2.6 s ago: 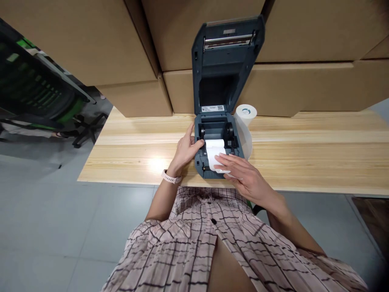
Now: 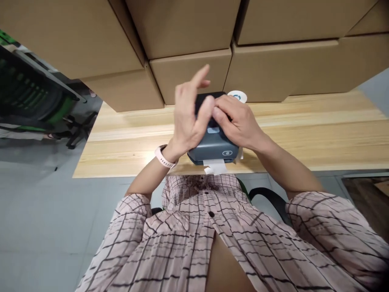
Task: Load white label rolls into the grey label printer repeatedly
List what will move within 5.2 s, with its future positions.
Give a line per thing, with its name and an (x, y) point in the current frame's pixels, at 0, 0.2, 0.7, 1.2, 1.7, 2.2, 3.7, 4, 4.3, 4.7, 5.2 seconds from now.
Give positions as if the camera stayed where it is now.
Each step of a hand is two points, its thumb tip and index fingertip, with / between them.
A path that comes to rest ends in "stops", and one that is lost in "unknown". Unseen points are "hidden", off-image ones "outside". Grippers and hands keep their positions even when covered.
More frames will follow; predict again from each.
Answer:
grey label printer: (213, 136) (210, 136) (210, 122) (213, 115) (211, 125) (208, 132) (214, 125) (212, 108) (208, 99) stops
small white label roll: (215, 167) (215, 167) (215, 167) (215, 167) (215, 167) (215, 167) (215, 167) (215, 167) (215, 167) (208, 131) (235, 128)
left hand: (212, 94)/(208, 70) (231, 110)/(229, 91) (229, 125)/(234, 104) (229, 125)/(228, 109) (225, 122)/(228, 109) (230, 122)/(232, 109) (183, 144)/(182, 125) (195, 121)/(186, 106) (199, 126)/(188, 108) (198, 127)/(189, 108) (193, 129)/(186, 108)
right hand: (211, 114)/(200, 111) (199, 127)/(193, 110) (204, 133)/(195, 124) (205, 139)/(191, 128) (206, 136)/(193, 128) (204, 134)/(196, 123) (250, 140)/(248, 110) (235, 93)/(260, 39) (219, 43)/outside (204, 121)/(201, 126) (237, 136)/(220, 125)

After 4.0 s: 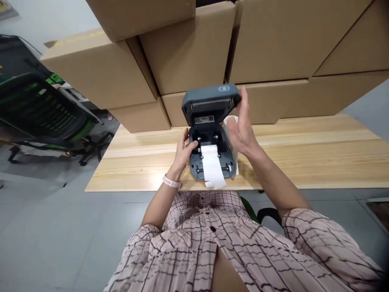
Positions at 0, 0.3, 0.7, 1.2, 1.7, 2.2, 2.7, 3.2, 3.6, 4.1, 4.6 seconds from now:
grey label printer: (211, 130) (208, 123) stops
small white label roll: (209, 151) (209, 151) (206, 148) (227, 145) (247, 149) stops
large white label roll: (230, 124) (230, 124) (230, 124) (230, 124) (230, 124) (231, 125) (212, 132) (207, 143) (206, 144) (205, 140) (206, 140)
right hand: (227, 119)/(242, 84) (214, 85)/(228, 56) (204, 140)/(202, 145) (232, 153)/(217, 144) (246, 155)/(237, 142) (228, 135)/(224, 123) (215, 147)/(209, 135) (212, 152)/(209, 142) (207, 154)/(202, 142) (207, 174)/(200, 161) (205, 179)/(201, 164)

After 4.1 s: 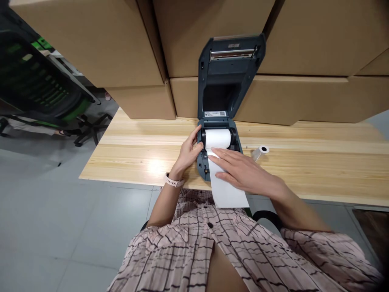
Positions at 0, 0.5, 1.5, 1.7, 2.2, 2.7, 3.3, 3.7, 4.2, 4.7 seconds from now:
grey label printer: (221, 116) (220, 116) (221, 115) (221, 115) (220, 114) (224, 146) (222, 146) stops
large white label roll: (218, 139) (220, 138) (220, 139) (222, 140) (221, 140) (232, 192) (232, 192) (227, 197) stops
left hand: (203, 142)/(202, 124) (204, 141)/(203, 126) (206, 143)/(197, 126) (215, 161)/(197, 135) (215, 177)/(192, 148) (194, 161)/(180, 136) (217, 151)/(203, 126) (214, 189)/(209, 196) (201, 182)/(200, 198) (209, 176)/(198, 155)
right hand: (215, 175)/(207, 159) (211, 180)/(208, 163) (210, 185)/(207, 167) (226, 181)/(215, 169) (290, 38)/(245, 46) (250, 155)/(230, 151) (242, 160)/(230, 159) (244, 159)/(233, 158) (233, 161)/(220, 156) (223, 161)/(219, 159)

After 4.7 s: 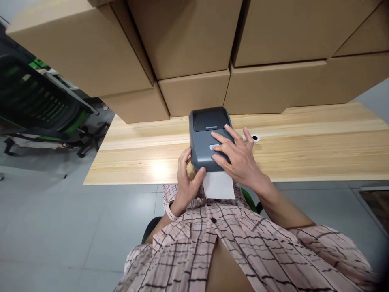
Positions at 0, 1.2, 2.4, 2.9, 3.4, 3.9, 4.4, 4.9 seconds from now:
grey label printer: (211, 140) (213, 128) (209, 112) stops
small white label roll: (255, 139) (255, 139) (255, 139) (255, 139) (255, 139) (255, 139) (299, 141) (209, 144)
large white label roll: (219, 186) (219, 186) (208, 133) (219, 125) (243, 113) (237, 117) stops
left hand: (203, 169)/(191, 150) (184, 134)/(184, 118) (200, 142)/(191, 115) (199, 143)/(191, 115) stops
right hand: (215, 153)/(211, 152) (244, 123)/(243, 93) (204, 142)/(198, 125) (223, 139)/(203, 109) (238, 120)/(236, 94) (259, 126)/(254, 111) (296, 145)/(269, 143) (209, 144)/(202, 141)

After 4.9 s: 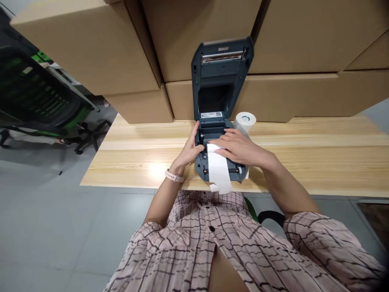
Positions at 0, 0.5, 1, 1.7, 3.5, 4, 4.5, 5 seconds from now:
grey label printer: (217, 117) (217, 117) (216, 117) (216, 116) (224, 132) (220, 147) (219, 145) (216, 144)
small white label roll: (215, 150) (215, 150) (216, 150) (216, 149) (218, 151) (226, 187) (226, 187) (222, 185)
left hand: (203, 148)/(199, 120) (205, 148)/(200, 120) (204, 148)/(200, 120) (208, 146)/(201, 120) (225, 208)/(233, 189) (212, 165)/(192, 139) (215, 168)/(195, 141) (214, 186)/(221, 186)
right hand: (214, 150)/(207, 146) (221, 159)/(209, 159) (218, 203)/(208, 166) (226, 177)/(212, 166) (280, 76)/(234, 84) (231, 162)/(240, 131) (230, 163)/(246, 134) unknown

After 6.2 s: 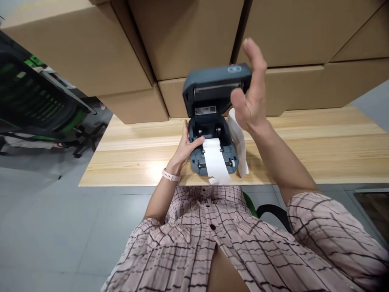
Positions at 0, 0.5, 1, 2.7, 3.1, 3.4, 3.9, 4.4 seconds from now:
small white label roll: (211, 145) (210, 144) (209, 141) (251, 137) stops
large white label roll: (234, 119) (234, 119) (234, 119) (237, 120) (244, 105) (213, 137) (210, 137) (209, 134)
right hand: (231, 92)/(238, 44) (204, 129)/(200, 128) (211, 129)/(204, 131) (234, 128)/(230, 112) (223, 115)/(219, 108) (209, 148)/(202, 136) (201, 147)/(199, 134) (211, 180)/(201, 164)

